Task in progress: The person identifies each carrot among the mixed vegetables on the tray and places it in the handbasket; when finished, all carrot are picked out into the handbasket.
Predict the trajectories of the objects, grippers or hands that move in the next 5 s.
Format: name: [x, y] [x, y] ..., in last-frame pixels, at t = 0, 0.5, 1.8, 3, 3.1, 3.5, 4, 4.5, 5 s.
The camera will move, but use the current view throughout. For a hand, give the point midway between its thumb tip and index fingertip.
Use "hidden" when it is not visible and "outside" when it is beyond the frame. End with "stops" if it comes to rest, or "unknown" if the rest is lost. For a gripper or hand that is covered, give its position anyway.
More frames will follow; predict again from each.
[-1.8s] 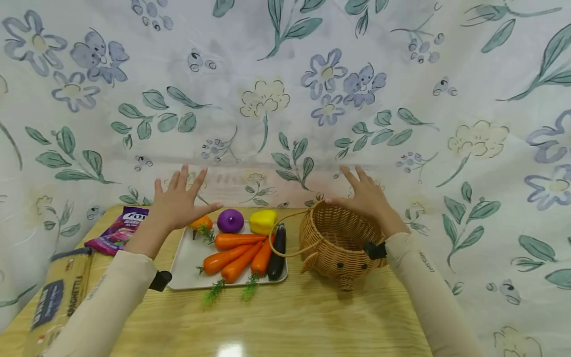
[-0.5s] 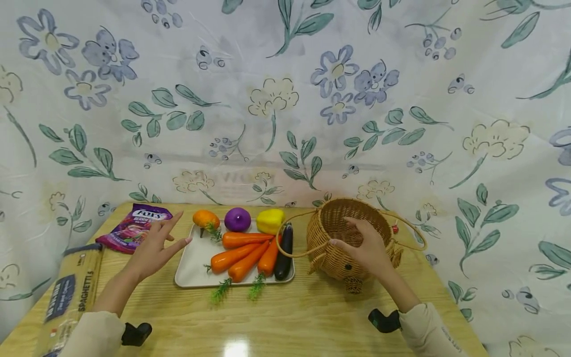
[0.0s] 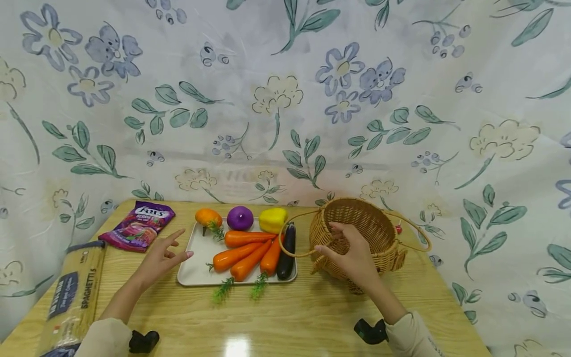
orange carrot with green leaves: [250, 260] [250, 260] [250, 260] [251, 256] [251, 256] [251, 255] [252, 252] [251, 249] [259, 252]
left hand: [182, 240] [182, 251] stops
right hand: [318, 237] [294, 246] [239, 267] [237, 259] [236, 260] [237, 261] [240, 266] [248, 263] [259, 261]

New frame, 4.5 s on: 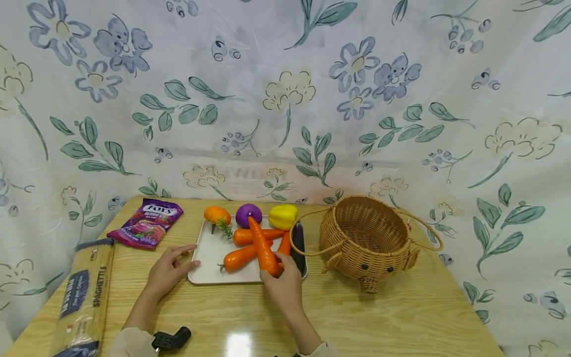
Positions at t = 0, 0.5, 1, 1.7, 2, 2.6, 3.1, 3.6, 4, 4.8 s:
orange carrot with green leaves: [263, 248] [272, 252] [286, 250] [334, 230] [350, 218] [368, 207] [369, 207] [368, 208] [365, 210] [358, 219]
right hand: [260, 263] [272, 261] [292, 259] [338, 235] [356, 222] [374, 210] [374, 209] [374, 212] [368, 212] [356, 221]

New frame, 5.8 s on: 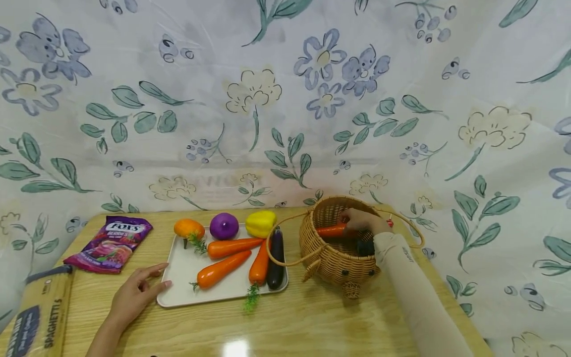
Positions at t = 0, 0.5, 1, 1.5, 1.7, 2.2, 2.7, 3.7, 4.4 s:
orange carrot with green leaves: [336, 230] [337, 233] [341, 241] stops
orange carrot with green leaves: [260, 265] [260, 265] [260, 265] [260, 265] [260, 265] [260, 265] [260, 265] [257, 257] [249, 258]
right hand: [337, 231] [339, 232] [329, 219] [321, 219] [305, 229] [237, 273] [236, 266] [237, 263] [238, 268]

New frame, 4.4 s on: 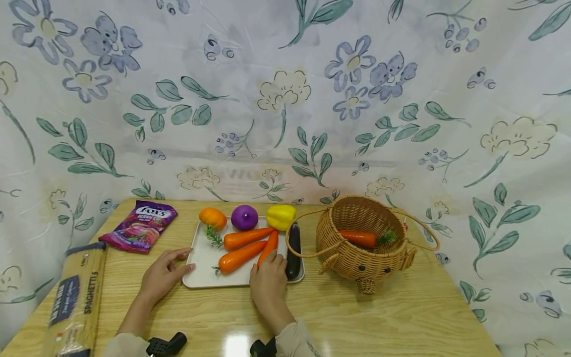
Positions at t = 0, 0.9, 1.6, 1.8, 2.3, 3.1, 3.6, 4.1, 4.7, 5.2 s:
orange carrot with green leaves: [269, 249] [269, 259] [283, 261] [288, 258] [301, 252] [346, 224] [366, 210] [370, 208] [358, 213] [353, 218]
right hand: [259, 258] [264, 267] [282, 268] [287, 265] [305, 258] [349, 228] [369, 214] [374, 210] [356, 214] [352, 219]

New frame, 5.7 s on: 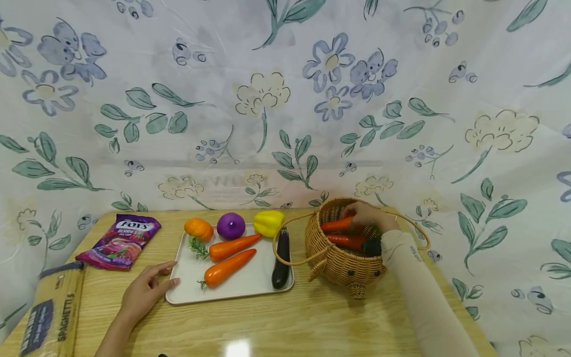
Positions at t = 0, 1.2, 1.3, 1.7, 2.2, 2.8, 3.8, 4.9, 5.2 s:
orange carrot with short stem: [228, 267] [228, 267] [228, 267] [228, 267] [228, 267] [227, 263] [244, 260] [249, 264] [247, 266]
right hand: [340, 225] [332, 214] [328, 213] [292, 225] [221, 273] [217, 257] [230, 265] [243, 269] [239, 270]

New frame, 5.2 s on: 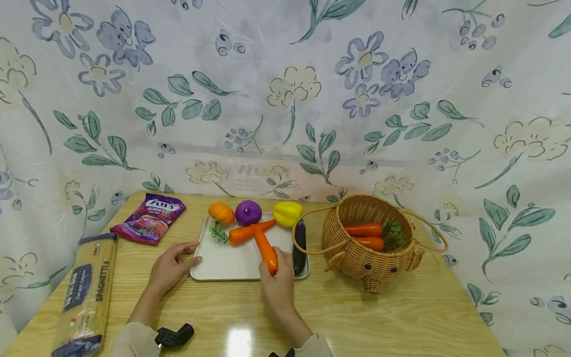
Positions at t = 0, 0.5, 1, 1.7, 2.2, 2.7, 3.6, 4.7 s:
orange carrot with short stem: [267, 253] [276, 262] [301, 257] [354, 224] [374, 206] [369, 208] [358, 218] [356, 225]
right hand: [261, 255] [273, 267] [305, 261] [359, 226] [380, 207] [373, 206] [354, 216] [353, 218]

